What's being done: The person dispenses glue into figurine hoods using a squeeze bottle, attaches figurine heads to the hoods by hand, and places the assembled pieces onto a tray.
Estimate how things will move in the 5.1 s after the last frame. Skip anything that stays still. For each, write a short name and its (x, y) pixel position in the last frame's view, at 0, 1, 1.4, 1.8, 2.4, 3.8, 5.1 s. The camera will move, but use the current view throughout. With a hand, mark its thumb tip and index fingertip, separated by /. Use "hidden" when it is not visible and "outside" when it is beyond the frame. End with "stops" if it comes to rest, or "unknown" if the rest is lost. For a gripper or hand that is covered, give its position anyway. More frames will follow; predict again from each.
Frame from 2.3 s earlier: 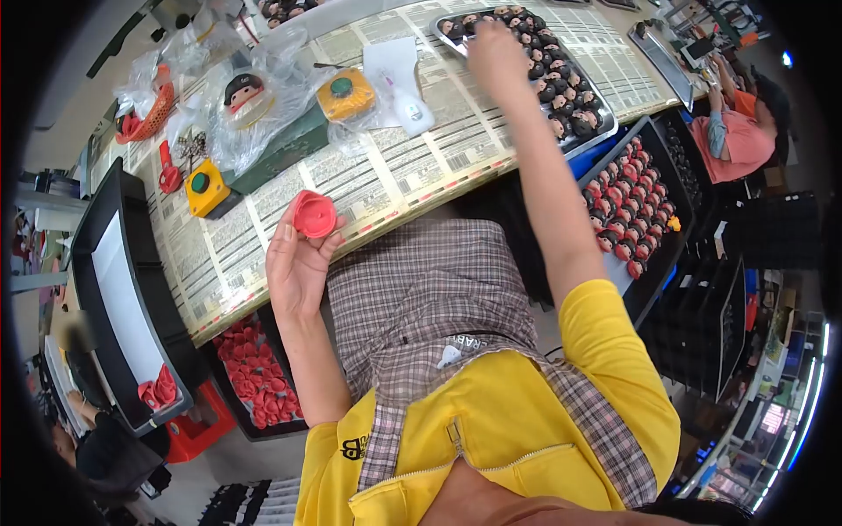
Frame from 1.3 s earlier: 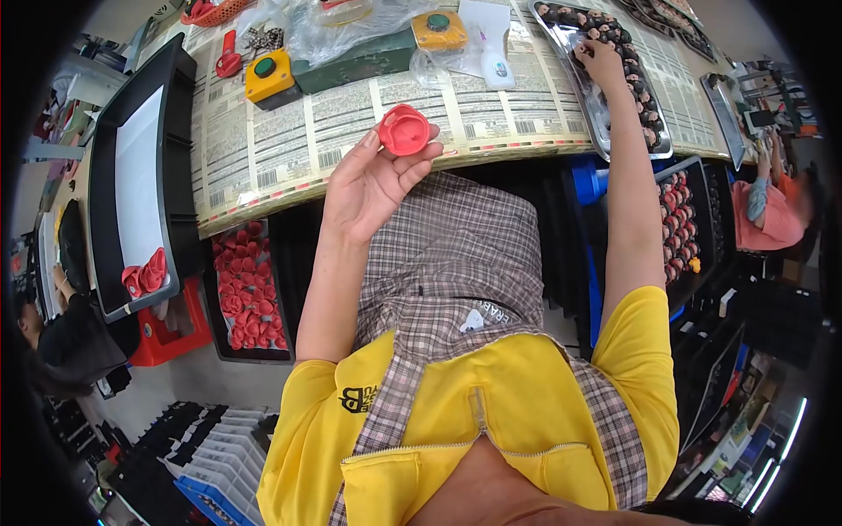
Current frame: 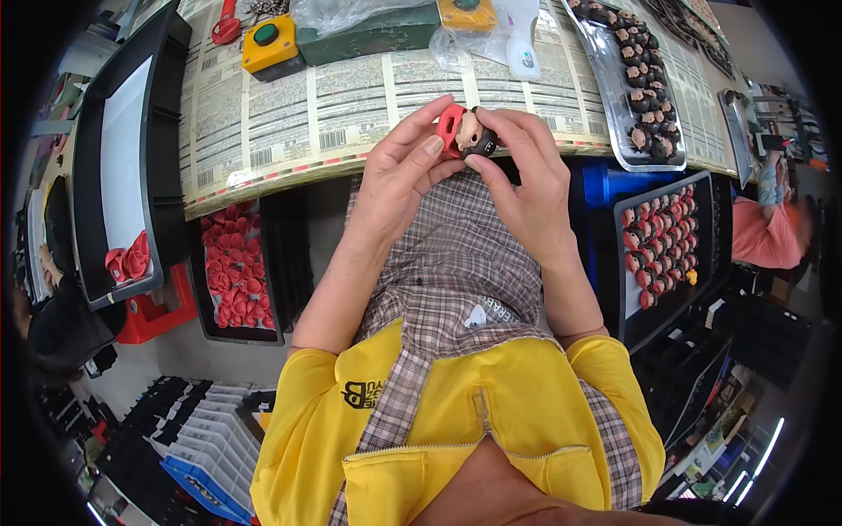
red figurine hood: (449, 130) (450, 125) (464, 131) (464, 135) (452, 133) (342, 72) outside
black-haired figurine head: (476, 134) (473, 130) (472, 116) (473, 120) (460, 121) (339, 53) outside
figurine head with red hood: outside outside outside outside outside outside (508, 88)
left hand: (434, 136)/(445, 100) (448, 139)/(447, 101) (447, 122)/(457, 109) (445, 114)/(462, 110) (453, 123)/(459, 96) (350, 72)/(327, 34) outside
right hand: (475, 159)/(484, 113) (469, 159)/(480, 109) (463, 142)/(483, 97) (460, 149)/(483, 100) (459, 151)/(467, 110) outside (529, 73)/(507, 61)

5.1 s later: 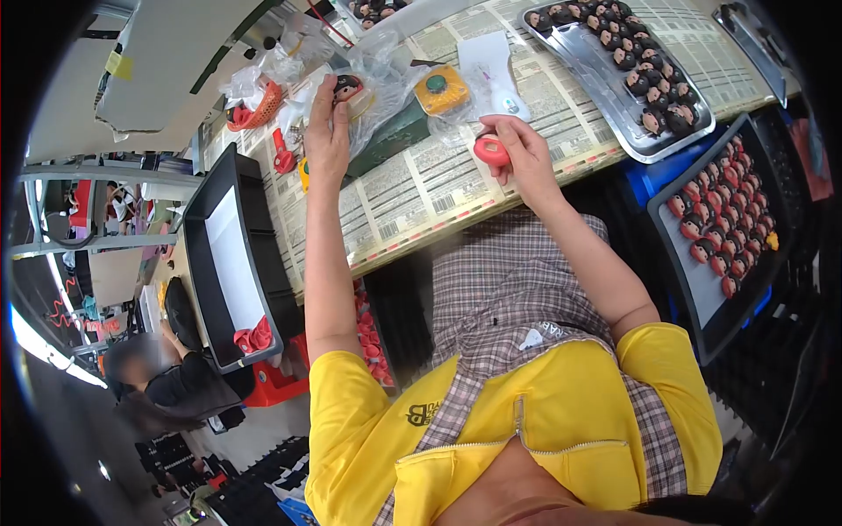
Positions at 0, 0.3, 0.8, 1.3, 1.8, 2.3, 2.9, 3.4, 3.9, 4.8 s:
figurine head with red hood: (492, 147) (519, 154) (546, 168) (573, 185) (605, 221) (726, 274) (715, 278) hidden hidden hidden
left hand: (343, 102)/(334, 81) (395, 111)/(385, 77) (446, 112)/(445, 80) (506, 155)/(499, 118) (580, 213)/(583, 184) (585, 221)/(594, 199) (573, 218)/(583, 201) (438, 228)/(440, 201) (211, 356)/(129, 348) (216, 467)/(168, 464)
right hand: (500, 127)/(484, 122) (527, 160)/(510, 125) (543, 187)/(544, 143) (561, 202)/(572, 165) (584, 233)/(607, 196) (722, 273)/(733, 258) (717, 279)/(725, 260) (505, 110)/(519, 83) (492, 113)/(495, 83) (500, 107)/(501, 80)

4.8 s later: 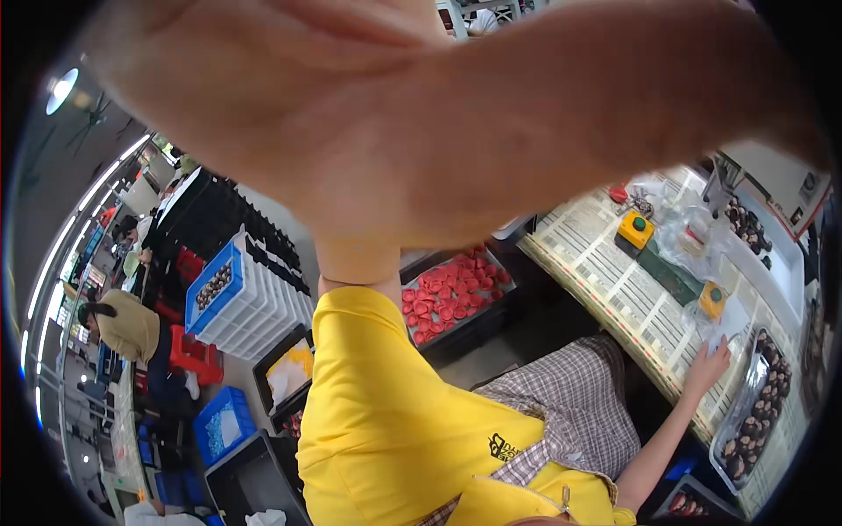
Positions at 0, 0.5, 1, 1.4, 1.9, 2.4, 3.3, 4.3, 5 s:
red figurine hood: hidden hidden hidden hidden hidden hidden hidden (454, 192) (437, 190)
left hand: (512, 207)/(533, 147) (345, 307)/(296, 210) (503, 264)/(547, 192) (604, 296)/(682, 251) (636, 359)/(748, 340) (625, 353)/(711, 340) (582, 254)/(599, 247) (460, 178)/(462, 169) (436, 178)/(436, 180)

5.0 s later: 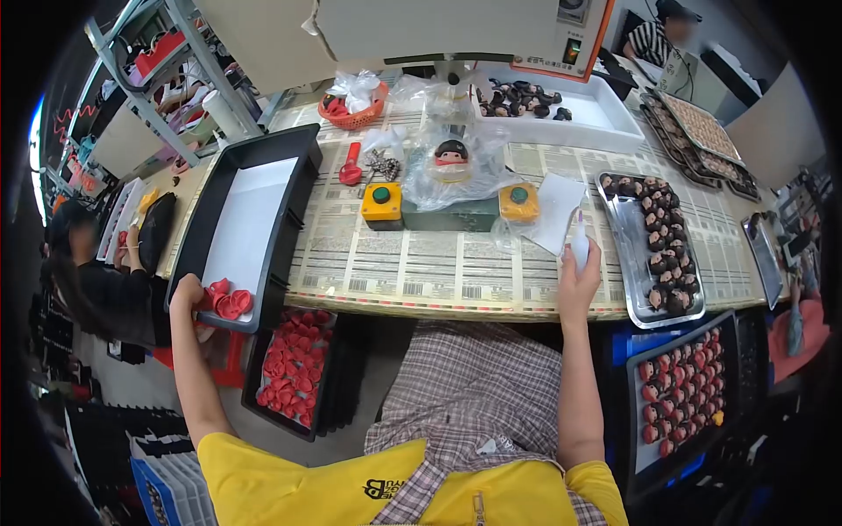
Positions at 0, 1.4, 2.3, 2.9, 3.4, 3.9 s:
white glue squeeze bottle: (579, 246) (540, 288) (540, 312) (531, 312) (526, 309) (524, 306)
red figurine hood: (205, 299) (485, 293) (469, 275) stops
left hand: (197, 289)/(199, 289) (488, 292)/(496, 278) (446, 265)/(469, 256) stops
right hand: (569, 252)/(581, 237) (520, 302)/(525, 277) (529, 330)/(545, 318) (512, 332)/(536, 330) (508, 329)/(531, 326) (506, 324)/(528, 324)

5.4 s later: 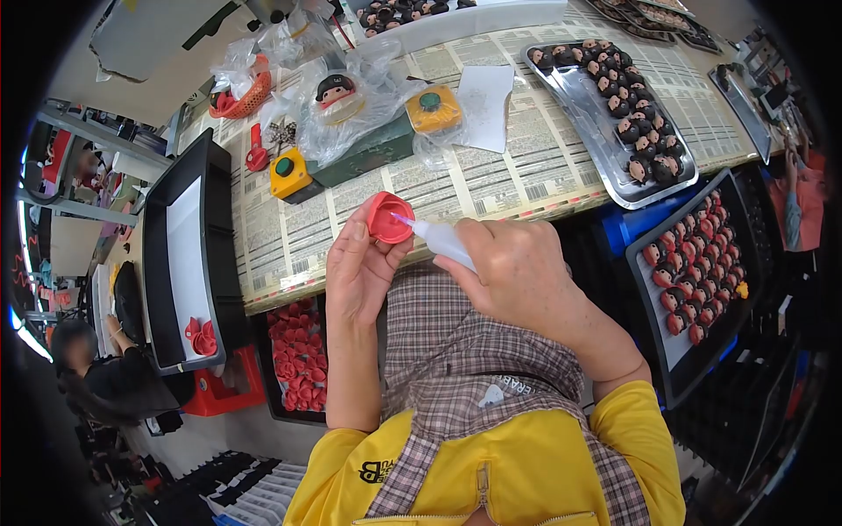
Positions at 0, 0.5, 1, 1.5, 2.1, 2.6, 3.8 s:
white glue squeeze bottle: (446, 241) (447, 235) (452, 236) (451, 242) (443, 253) (444, 252) (502, 142)
right hand: (446, 262)/(475, 251) (446, 256)/(477, 247) (453, 256)/(480, 251) (453, 259)/(482, 257) (442, 275)/(472, 264) (444, 275)/(465, 256) (498, 157)/(520, 142)

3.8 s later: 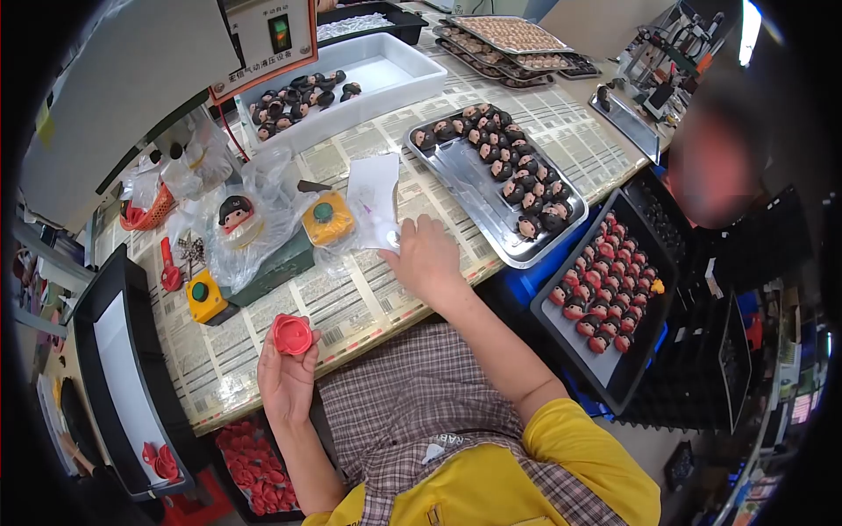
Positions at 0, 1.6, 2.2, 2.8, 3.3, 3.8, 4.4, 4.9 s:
red figurine hood: (292, 335) (335, 344) (336, 347) (340, 345) (345, 343) (355, 349) (355, 343) (347, 348)
black-haired figurine head: (422, 138) (353, 329) (344, 348) (346, 345) (348, 331) (353, 336) (352, 328) (344, 334)
left hand: (267, 345)/(281, 317) (313, 355)/(320, 325) (329, 357)/(328, 325) (336, 357)/(333, 327) (349, 349)/(336, 325) (331, 337)/(340, 324) (332, 336)/(342, 320) (325, 340)/(334, 317)
right hand: (393, 254)/(411, 235) (371, 344)/(359, 312) (364, 364)/(347, 335) (364, 362)/(348, 332) (358, 357)/(338, 319) (353, 352)/(341, 324) (356, 352)/(347, 317) (350, 356)/(340, 317)

